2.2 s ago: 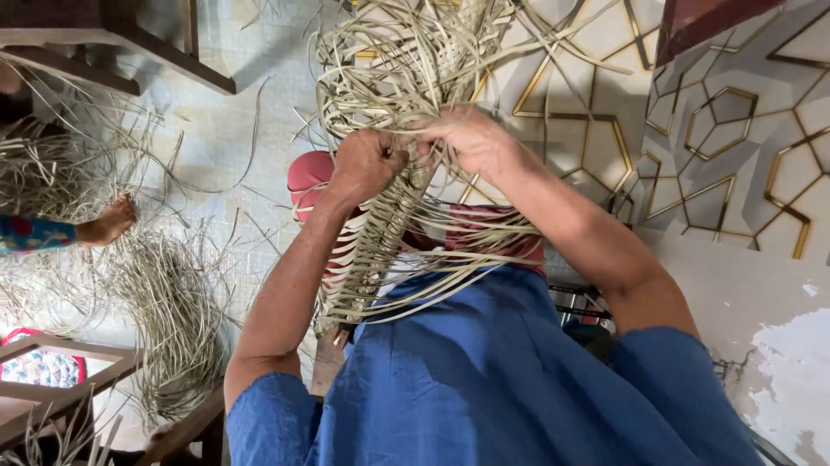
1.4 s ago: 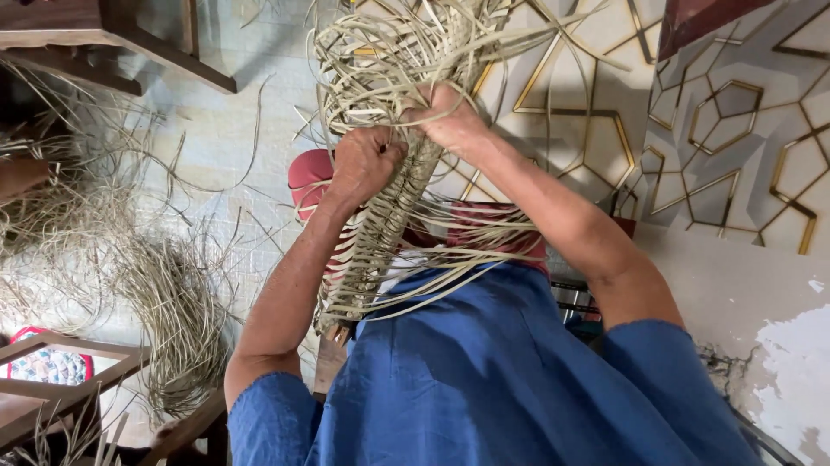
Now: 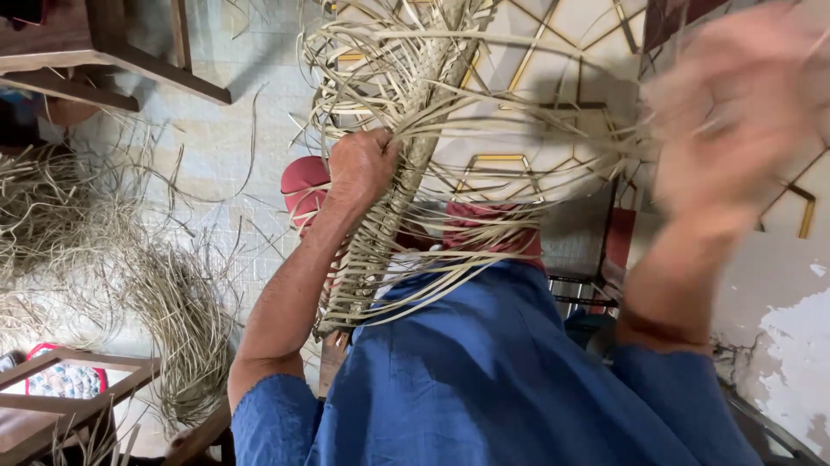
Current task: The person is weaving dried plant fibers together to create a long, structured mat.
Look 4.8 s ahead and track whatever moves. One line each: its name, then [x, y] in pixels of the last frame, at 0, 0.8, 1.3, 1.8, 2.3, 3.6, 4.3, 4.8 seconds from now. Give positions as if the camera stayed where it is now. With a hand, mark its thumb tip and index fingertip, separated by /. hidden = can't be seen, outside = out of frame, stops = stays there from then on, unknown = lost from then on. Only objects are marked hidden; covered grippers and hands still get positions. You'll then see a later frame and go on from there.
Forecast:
left hand: [400, 140]/[389, 160] outside [361, 144]/[371, 175] [398, 153]/[381, 150] [378, 130]/[365, 142] [396, 148]/[381, 145] [374, 167]/[374, 168] [370, 161]/[377, 156]

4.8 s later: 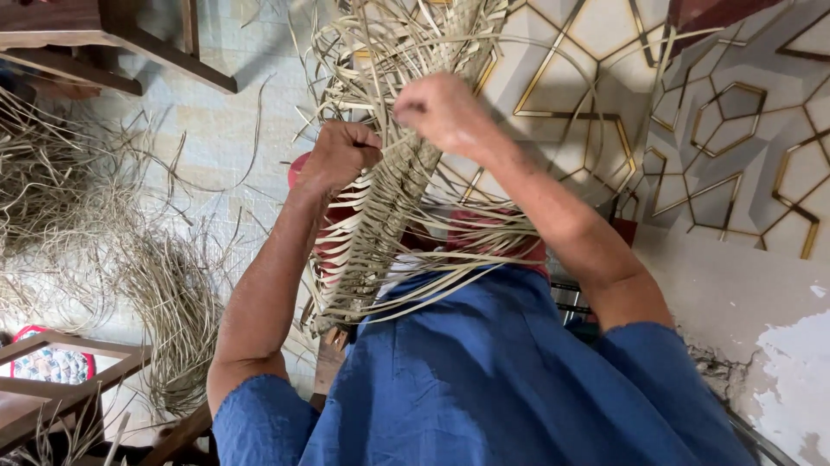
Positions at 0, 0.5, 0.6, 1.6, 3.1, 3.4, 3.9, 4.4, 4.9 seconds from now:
left hand: [377, 159]/[384, 155] [372, 159]/[383, 163] [371, 159]/[378, 165] [385, 160]/[381, 162] [392, 155]/[380, 160] [387, 155]/[373, 165] [392, 149]/[374, 160] [402, 149]/[388, 160] [401, 150]/[386, 155]
right hand: [400, 109]/[395, 115] [385, 115]/[396, 121] [396, 123]/[407, 135] [407, 137]/[393, 132] [412, 151]/[411, 145] [404, 109]/[410, 124] [400, 116]/[407, 115] [401, 146]/[438, 148] [424, 146]/[432, 144]

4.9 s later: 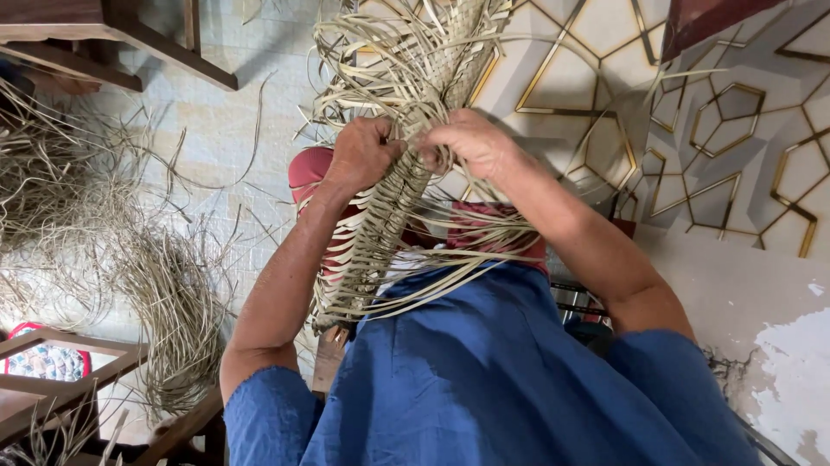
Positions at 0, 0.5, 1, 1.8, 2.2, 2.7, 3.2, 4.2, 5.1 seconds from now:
left hand: [403, 147]/[388, 152] [400, 140]/[387, 154] [406, 138]/[382, 153] [416, 137]/[400, 148] [417, 137]/[402, 148] outside [383, 140]/[379, 137] [408, 130]/[401, 141] [347, 125]/[340, 126]
right hand: [426, 143]/[434, 141] [407, 116]/[415, 123] [405, 117]/[410, 116] [652, 61]/[691, 32] [432, 189]/[442, 169] [434, 197]/[452, 208] [422, 128]/[413, 119] [414, 144]/[413, 129] [412, 165]/[419, 172]

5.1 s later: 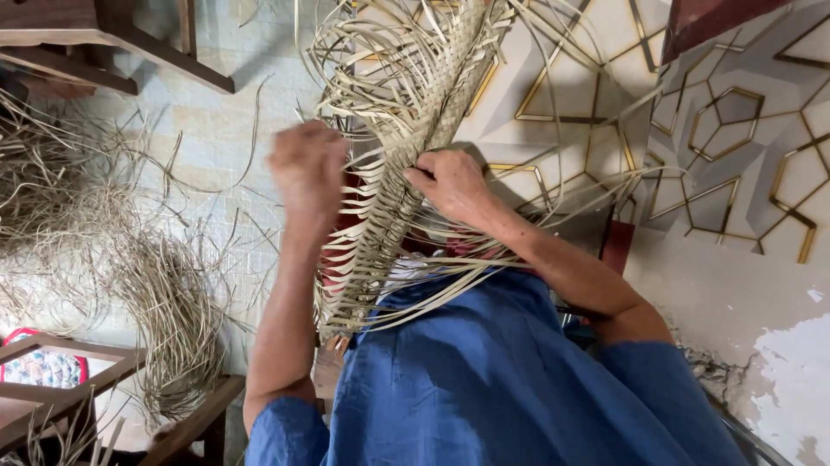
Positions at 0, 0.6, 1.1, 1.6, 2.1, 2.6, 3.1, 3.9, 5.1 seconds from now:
left hand: [346, 137]/[339, 138] [383, 166]/[387, 166] [381, 164]/[384, 164] [386, 155]/[385, 166] [397, 153]/[392, 161] [393, 161]/[375, 168] [392, 154]/[387, 169] [398, 155]/[384, 165] [399, 156]/[386, 164]
right hand: [411, 176]/[418, 183] [404, 172]/[419, 175] [386, 120]/[392, 124] [409, 188]/[419, 187] [404, 171]/[413, 175] [409, 110]/[393, 109] [397, 135]/[400, 136] [413, 166]/[417, 163] [413, 142]/[408, 142]

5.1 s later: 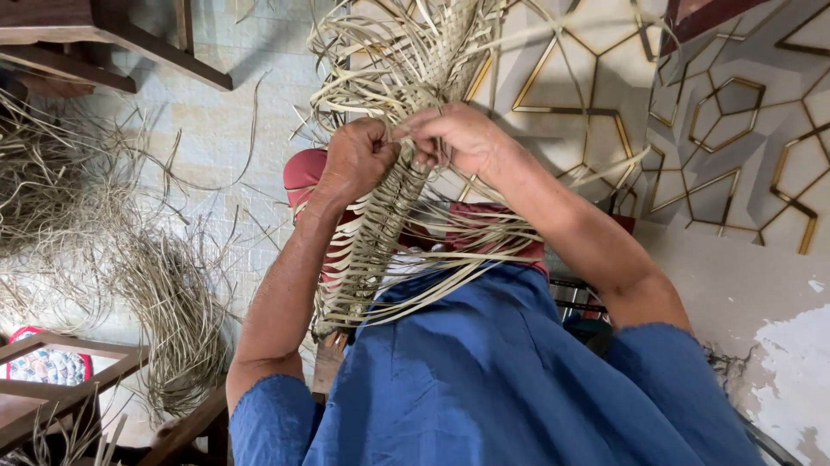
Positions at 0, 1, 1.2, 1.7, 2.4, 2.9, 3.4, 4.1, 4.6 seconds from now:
left hand: [394, 147]/[381, 155] [396, 137]/[382, 155] [399, 138]/[386, 156] [401, 142]/[384, 152] [398, 143]/[384, 153] [401, 138]/[401, 139] [402, 136]/[380, 153] [407, 132]/[388, 153] [408, 146]/[402, 145]
right hand: [408, 131]/[403, 131] [411, 156]/[429, 157] [410, 137]/[428, 140] [412, 155]/[425, 150] [415, 135]/[415, 133] [409, 122]/[410, 124] [404, 133]/[405, 116] [416, 166]/[431, 163] [526, 102]/[543, 105]

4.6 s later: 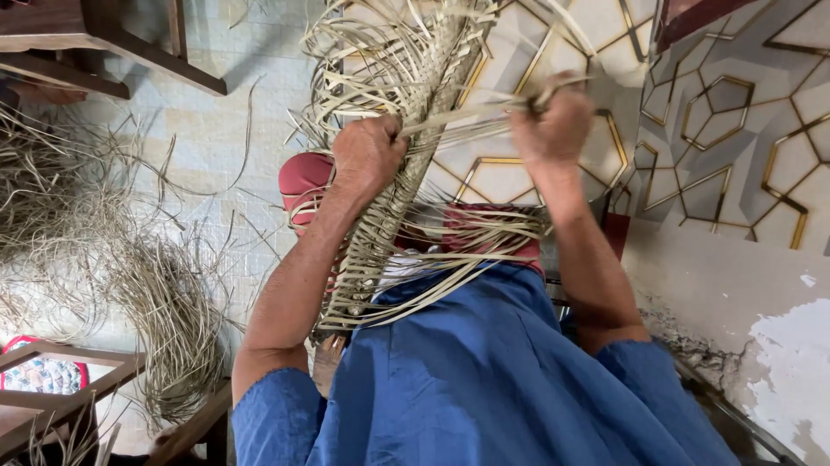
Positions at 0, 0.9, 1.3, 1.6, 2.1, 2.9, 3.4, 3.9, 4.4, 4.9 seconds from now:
woven plant fiber mat with loose strands: [401, 166] [403, 165] [401, 167] [398, 167] [380, 172] [386, 179] [401, 149] [401, 156] [397, 169] [390, 165]
left hand: [404, 148]/[399, 148] [396, 124]/[394, 140] [212, 29]/[212, 46] [372, 130]/[360, 143] [362, 135]/[344, 139] [301, 293]/[294, 287] [391, 357]/[385, 303] [389, 348]/[397, 303] [391, 294]/[408, 265] [398, 265]/[403, 267]
right hand: [521, 103]/[538, 106] [434, 191]/[442, 198] [441, 193]/[452, 207] [425, 188]/[437, 210] [540, 197]/[538, 201] [439, 337]/[419, 330] [420, 187]/[402, 165] [397, 199]/[391, 165] [420, 319]/[420, 272] [542, 274]/[540, 255]

